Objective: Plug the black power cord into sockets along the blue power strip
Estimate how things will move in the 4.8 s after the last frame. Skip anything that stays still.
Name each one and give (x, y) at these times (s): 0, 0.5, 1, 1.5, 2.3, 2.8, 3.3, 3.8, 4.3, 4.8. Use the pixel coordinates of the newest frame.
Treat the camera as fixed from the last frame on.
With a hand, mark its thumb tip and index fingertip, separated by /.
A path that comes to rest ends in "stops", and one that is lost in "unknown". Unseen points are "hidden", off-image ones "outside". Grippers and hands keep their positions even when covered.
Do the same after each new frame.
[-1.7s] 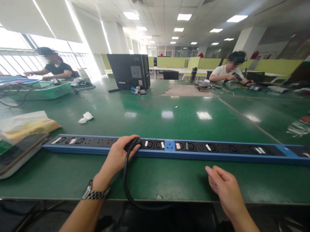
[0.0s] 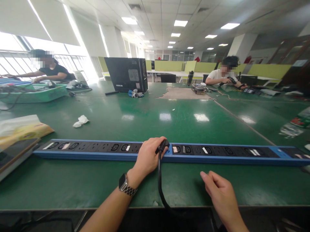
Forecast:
black power cord with plug: (160, 177) (160, 177) (172, 178) (172, 178) (219, 179) (214, 178) (254, 175) (272, 177) (281, 180) (138, 180)
left hand: (166, 147)/(167, 142) (166, 148)/(167, 142) (168, 157)/(172, 144) (163, 154)/(166, 142) (171, 161)/(166, 142) (171, 160)/(165, 141) (171, 160)/(165, 141) (171, 159)/(166, 141) (172, 161)/(170, 142) (140, 146)/(142, 132)
right hand: (202, 174)/(214, 191) (202, 174)/(212, 191) (199, 173)/(211, 191) (167, 149)/(161, 159) (203, 147)/(204, 160) (200, 150)/(200, 161) (234, 143)/(235, 155) (247, 146)/(252, 158) (248, 139)/(253, 154) (199, 161)/(200, 171)

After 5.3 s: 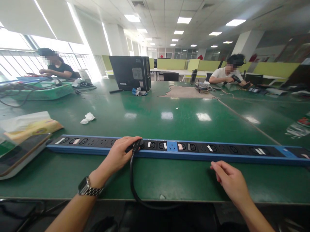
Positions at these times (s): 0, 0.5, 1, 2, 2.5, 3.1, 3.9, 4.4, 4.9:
black power cord with plug: (132, 177) (134, 174) (172, 172) (199, 181) (223, 175) (220, 178) (276, 179) (274, 179) (160, 173)
left hand: (139, 147)/(142, 140) (140, 144)/(141, 136) (172, 146)/(174, 139) (189, 161)/(193, 147) (184, 156)/(184, 145) (184, 157)/(185, 145) (184, 157)/(186, 144) (184, 158)/(186, 145) (167, 142)/(162, 129)
right hand: (211, 163)/(211, 172) (212, 164)/(211, 173) (212, 163)/(211, 172) (203, 162)/(199, 158) (207, 141)/(204, 145) (204, 143)/(206, 150) (245, 145)/(247, 146) (242, 144)/(244, 145) (199, 146)/(195, 149)

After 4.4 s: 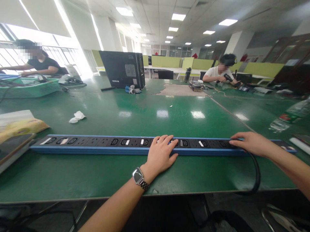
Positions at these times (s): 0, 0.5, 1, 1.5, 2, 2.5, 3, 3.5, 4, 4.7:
black power cord with plug: (258, 170) (152, 170) (133, 174) (128, 174) (134, 175) (128, 173) (126, 174) (123, 171) (171, 169) (169, 170)
left hand: (177, 154)/(179, 142) (159, 140)/(155, 127) (143, 143)/(141, 138) (137, 146)/(140, 136) (139, 146)/(143, 138) (137, 145)/(135, 134) (137, 147)/(137, 137) (136, 140)/(135, 131) (166, 144)/(168, 139) (164, 146)/(168, 139)
right hand: (231, 140)/(233, 141) (190, 142)/(187, 146) (194, 159)/(193, 164) stops

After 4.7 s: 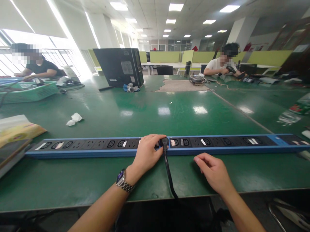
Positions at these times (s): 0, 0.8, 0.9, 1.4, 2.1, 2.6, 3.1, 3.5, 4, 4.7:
black power cord with plug: (169, 171) (216, 172) (215, 172) (211, 175) (269, 169) (267, 170) (158, 173) (125, 178) (124, 176) (122, 177)
left hand: (163, 146)/(166, 138) (172, 145)/(169, 135) (173, 145)/(170, 137) (173, 145)/(171, 137) (173, 145)/(171, 138) (173, 145)/(170, 138) (158, 144)/(155, 132) (134, 144)/(130, 137) (131, 144)/(129, 137) (133, 146)/(133, 138)
right hand: (196, 158)/(196, 165) (200, 137)/(197, 136) (198, 137)/(195, 136) (195, 140)/(193, 137) (241, 139)/(241, 136) (241, 137)/(242, 135) (195, 153)/(191, 145) (201, 162)/(199, 164) (202, 163)/(200, 166) (202, 164)/(201, 167)

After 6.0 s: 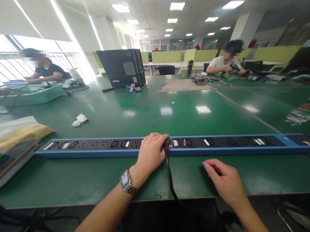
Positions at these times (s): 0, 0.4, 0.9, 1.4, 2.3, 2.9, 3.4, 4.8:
black power cord with plug: (170, 172) (164, 170) (221, 172) (219, 169) (275, 170) (275, 169) (160, 173) (167, 172)
left hand: (169, 146)/(169, 139) (170, 144)/(168, 133) (175, 148)/(174, 133) (172, 146)/(169, 138) (172, 145)/(168, 137) (172, 146)/(168, 137) (163, 146)/(161, 135) (168, 143)/(168, 136)
right hand: (205, 164)/(203, 169) (207, 163)/(204, 167) (206, 142)/(203, 138) (202, 137)/(198, 137) (245, 135)/(242, 133) (245, 136)/(245, 134) (200, 143)/(197, 138) (214, 160)/(212, 164)

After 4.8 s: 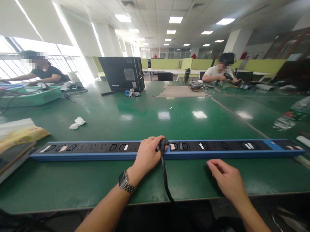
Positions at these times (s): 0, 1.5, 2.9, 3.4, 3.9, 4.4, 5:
black power cord with plug: (165, 174) (217, 193) (212, 175) (213, 172) (267, 168) (265, 170) (262, 171)
left hand: (166, 146)/(166, 139) (190, 166)/(192, 148) (176, 157)/(173, 138) stops
right hand: (209, 163)/(208, 167) (201, 156)/(199, 151) (195, 141)/(193, 141) (194, 141)/(193, 141) (238, 133)/(237, 131) (237, 139)/(234, 140) (233, 141)/(232, 142)

